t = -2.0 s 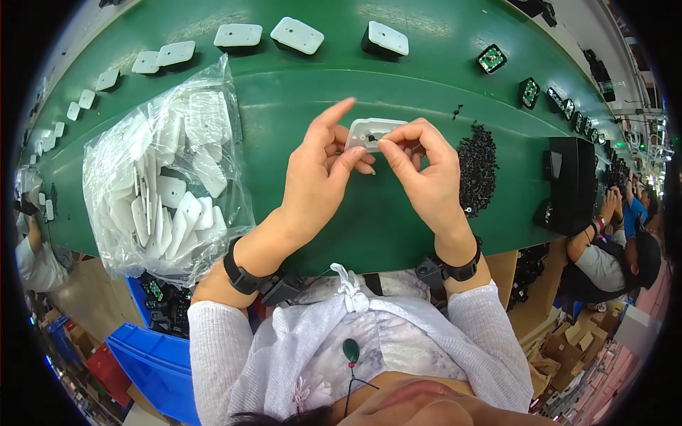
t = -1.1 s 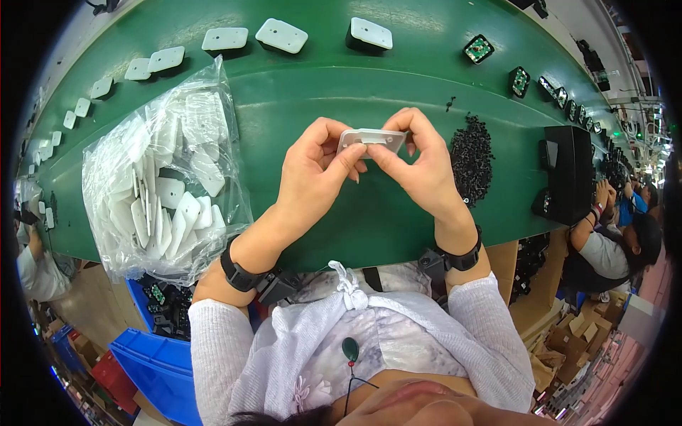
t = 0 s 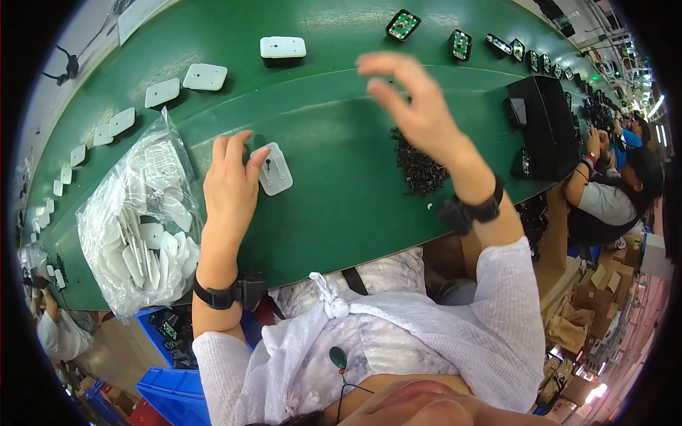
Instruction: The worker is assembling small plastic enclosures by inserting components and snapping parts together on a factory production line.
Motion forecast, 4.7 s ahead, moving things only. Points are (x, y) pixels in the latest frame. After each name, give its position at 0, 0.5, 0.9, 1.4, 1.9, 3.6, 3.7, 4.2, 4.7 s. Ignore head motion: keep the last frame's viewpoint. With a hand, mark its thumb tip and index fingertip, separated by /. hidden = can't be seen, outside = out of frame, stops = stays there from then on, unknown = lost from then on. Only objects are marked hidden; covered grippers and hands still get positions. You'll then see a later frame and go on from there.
white plastic cover: (273, 168) (277, 161) (294, 174) (284, 179) hidden (327, 30) (335, 27) (306, 32) (306, 32)
black housing with circuit board: (403, 26) (395, 33) (331, 144) (270, 183) (263, 186) (313, 46) (317, 40) (278, 49) (278, 49)
white plastic cover: hidden hidden hidden hidden hidden hidden hidden (147, 211) (293, 152)
small black pin: (267, 163) (277, 156) (301, 171) hidden hidden hidden hidden hidden hidden
left hand: (264, 150)/(255, 138) (279, 182)/(260, 145) (286, 191)/(282, 151) (261, 192)/(263, 156) (266, 207)/(282, 173) (191, 219)/(170, 199) (186, 219)/(169, 199) (148, 226)/(142, 218) (280, 160)/(282, 144)
right hand: (371, 87)/(369, 66) (385, 19)/(395, 11) (358, 156)/(344, 121) (333, 174)/(308, 151) (323, 182)/(294, 168) (334, 22)/(332, 19) (340, 19)/(339, 16) (398, 78)/(408, 73) (329, 118)/(315, 111)

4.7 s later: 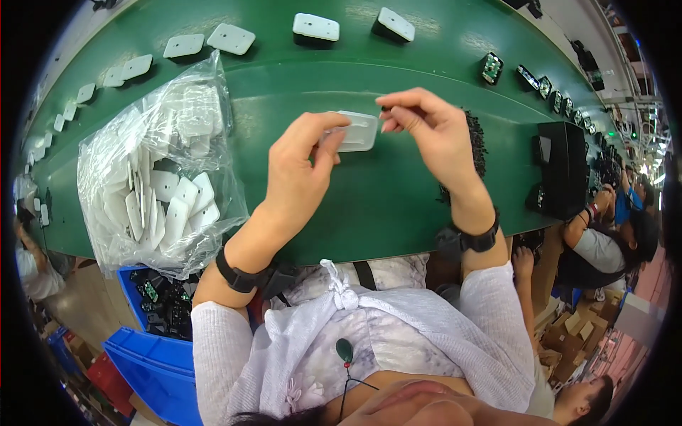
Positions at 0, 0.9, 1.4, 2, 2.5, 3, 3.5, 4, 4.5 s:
white plastic cover: (351, 131) (354, 129) (354, 130) (354, 136) (318, 139) (322, 144) (337, 151) hidden hidden
black housing with circuit board: (491, 68) (491, 68) (491, 68) (491, 68) (491, 68) (436, 56) (367, 129) (329, 151) (344, 151)
small black pin: (384, 110) (358, 136) (351, 143) (327, 138) (309, 135) (327, 142) (347, 150) hidden hidden
left hand: (335, 136)/(342, 121) (342, 144)/(338, 117) (350, 146)/(346, 145) (344, 147)/(338, 145) (297, 122)/(301, 122) (324, 170)/(311, 120) (305, 158)/(324, 120) (293, 171)/(329, 138) (318, 168)/(334, 132)
right hand: (394, 109)/(382, 99) (368, 143)/(372, 140) (362, 146)/(368, 144) (354, 148)/(366, 128) (397, 83)/(404, 66) (432, 63)/(436, 37) (387, 149)/(380, 115) (361, 163)/(341, 137) (363, 158)/(352, 125)

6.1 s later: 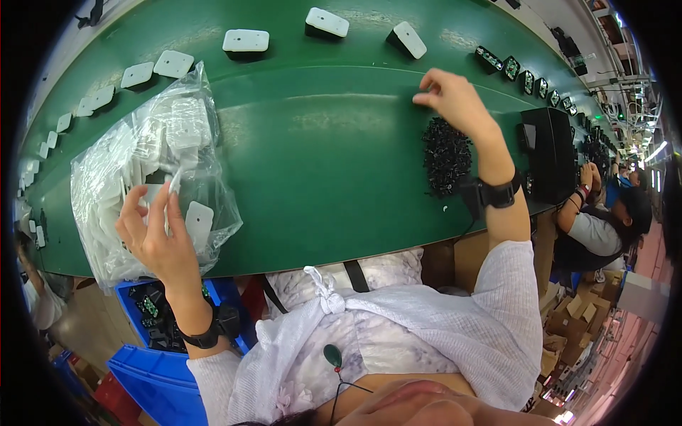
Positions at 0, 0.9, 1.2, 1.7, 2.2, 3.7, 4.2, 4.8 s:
white plastic cover: (175, 183) (342, 151) (338, 149) (342, 136) (340, 136) (299, 159) (302, 173) (305, 177)
black housing with circuit board: (488, 60) (488, 60) (488, 60) (488, 60) (488, 60) (483, 103) (386, 134) (310, 168)
small black pin: hidden (347, 134) (343, 145) (340, 138) (337, 143) hidden (308, 171) hidden
left hand: (169, 196)/(166, 184) (336, 148)/(340, 133) (330, 149)/(338, 137) (332, 148)/(334, 137) (333, 146)/(330, 145) (302, 174)/(303, 133) (292, 191)/(306, 162) (275, 183)/(292, 151)
right hand: (420, 95)/(429, 87) (359, 138)/(356, 129) (354, 149)/(350, 140) (350, 144)/(358, 140) (345, 150)/(356, 146) (474, 99)/(485, 72) (388, 135)/(384, 108) (337, 177)/(319, 154)

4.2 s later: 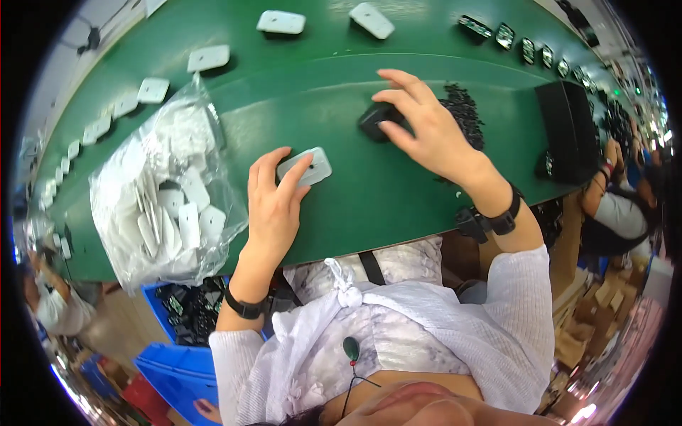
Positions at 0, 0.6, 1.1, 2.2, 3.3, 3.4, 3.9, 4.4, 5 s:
white plastic cover: (306, 168) (305, 172) hidden (442, 55) (415, 31) (409, 29) stops
black housing with circuit board: (382, 121) (304, 164) (307, 165) (442, 39) (408, 39) (401, 37) stops
white plastic cover: hidden hidden hidden hidden (153, 200) (159, 199) (339, 140) (333, 145) (334, 140)
left hand: (298, 187)/(308, 157) (279, 180)/(290, 148) (280, 189)/(298, 156) (209, 184)/(189, 176) (149, 207)/(142, 201) (149, 214)/(139, 207) (318, 145)/(336, 122) (322, 141)/(331, 123) (329, 142)/(331, 130)
right hand: (388, 122)/(380, 95) (338, 169)/(316, 148) (334, 176)/(308, 155) (450, 51)/(454, 26) (416, 25)/(413, 16) (437, 30)/(438, 24) (444, 95)/(451, 93) (398, 110)/(396, 94) (339, 131)/(339, 118)

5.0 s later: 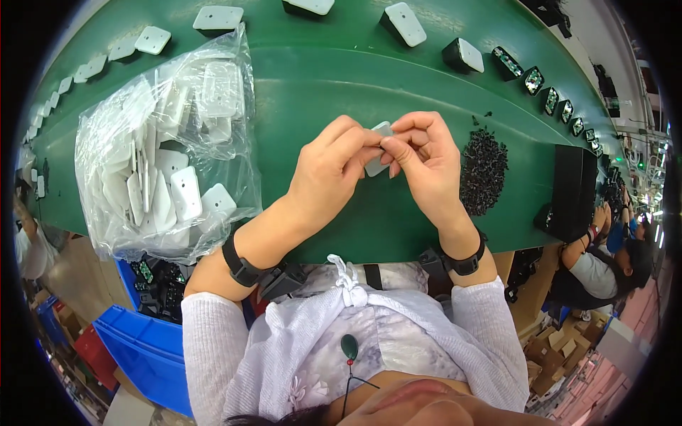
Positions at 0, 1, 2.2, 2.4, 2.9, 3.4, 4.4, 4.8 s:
white plastic cover: (471, 54) (471, 54) (449, 45) (443, 84) (445, 144) (453, 142) stops
black housing with circuit board: (459, 59) (459, 59) (439, 47) (457, 70) (457, 126) (353, 128) (338, 108) (382, 72)
white plastic cover: (378, 148) (386, 133) (330, 136) (332, 137) (355, 128) (339, 143) (345, 128) (378, 101)
small black pin: hidden (376, 142) (327, 126) (337, 125) (358, 121) hidden hidden hidden
left hand: (373, 148)/(379, 137) (373, 142)/(371, 143) (330, 108)/(324, 99) (342, 149)/(326, 112) (340, 140)/(351, 98) (304, 137)/(336, 104) (343, 133)/(333, 120) (320, 161)/(301, 142)
right hand: (387, 140)/(390, 126) (381, 144)/(386, 143) (443, 60)/(439, 23) (443, 72)/(459, 49) (455, 130)/(464, 109) (366, 137)/(359, 108) (370, 110)/(368, 84) (396, 90)/(402, 50)

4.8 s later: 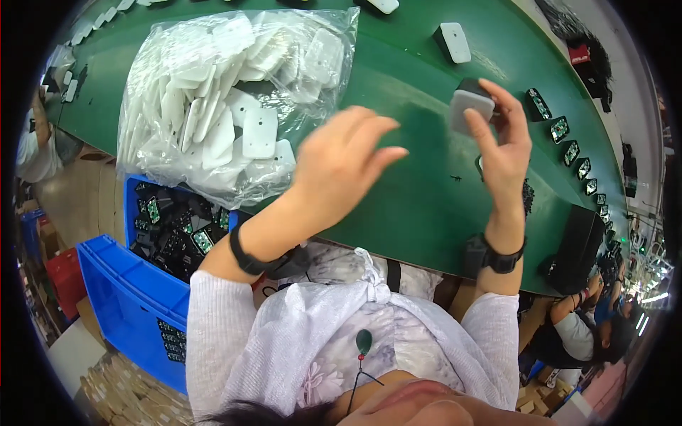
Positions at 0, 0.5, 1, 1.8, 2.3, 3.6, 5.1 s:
black housing with circuit board: (474, 94) (484, 80) (484, 73) stops
white plastic cover: (471, 113) (489, 71) stops
white plastic cover: hidden hidden hidden (396, 127) (444, 143) (448, 134) (398, 120)
black housing with circuit board: (537, 104) (537, 104) (537, 104) (537, 104) (537, 104) (537, 104) (515, 84)
small black pin: hidden hidden hidden (487, 176) (463, 151) (440, 135) (397, 112)
left hand: (397, 147)/(386, 126) (288, 123)/(256, 96) (268, 121)/(256, 96) (384, 110)/(384, 105) (430, 137)/(442, 135) (431, 141)/(437, 134) (394, 92)/(395, 87)
right hand: (468, 113)/(481, 82) (480, 66)/(476, 57) (509, 117)/(512, 112) (489, 180)/(496, 176) (472, 157)/(468, 148) (448, 143)/(458, 143) (500, 87)/(514, 75)

